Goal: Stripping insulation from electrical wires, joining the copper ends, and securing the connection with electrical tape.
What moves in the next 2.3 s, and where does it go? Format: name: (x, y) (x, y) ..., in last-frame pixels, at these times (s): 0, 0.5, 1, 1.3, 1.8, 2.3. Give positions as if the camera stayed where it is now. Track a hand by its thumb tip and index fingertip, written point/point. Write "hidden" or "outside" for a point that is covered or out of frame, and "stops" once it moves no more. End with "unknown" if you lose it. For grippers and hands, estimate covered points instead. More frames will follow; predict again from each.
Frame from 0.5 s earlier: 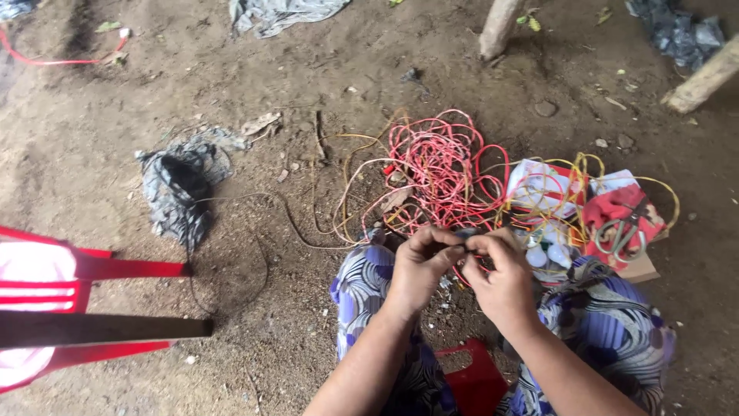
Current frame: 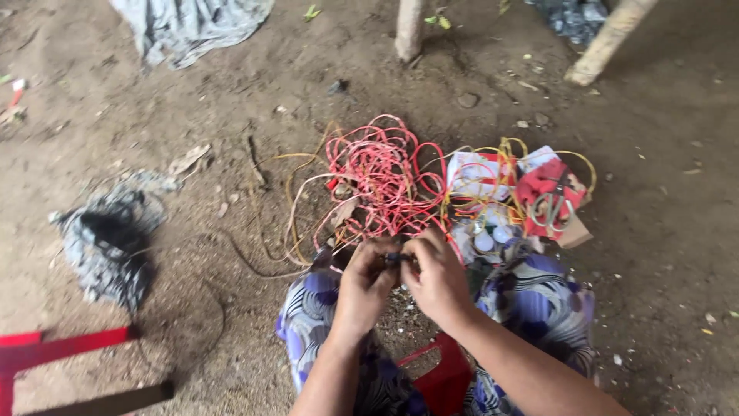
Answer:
black electrical tape roll: (394, 248) (415, 239) (419, 205) (420, 199) (412, 206) (410, 238)
metal scissors: (552, 205) (552, 205) (547, 205) (545, 205) (578, 227) (493, 313)
thin spliced electrical wire: (390, 261) (402, 251) (406, 218) (406, 208) (397, 216) (392, 256)
left hand: (396, 266)/(398, 247) (413, 256)/(417, 243) (412, 220)/(421, 210) (416, 212)/(421, 205) (405, 217)/(408, 208) (400, 257)/(406, 247)
right hand: (405, 262)/(405, 253) (453, 260)/(450, 225) (544, 219)/(563, 211) (541, 223)/(563, 209) (583, 223)/(575, 227) (524, 327)/(495, 318)

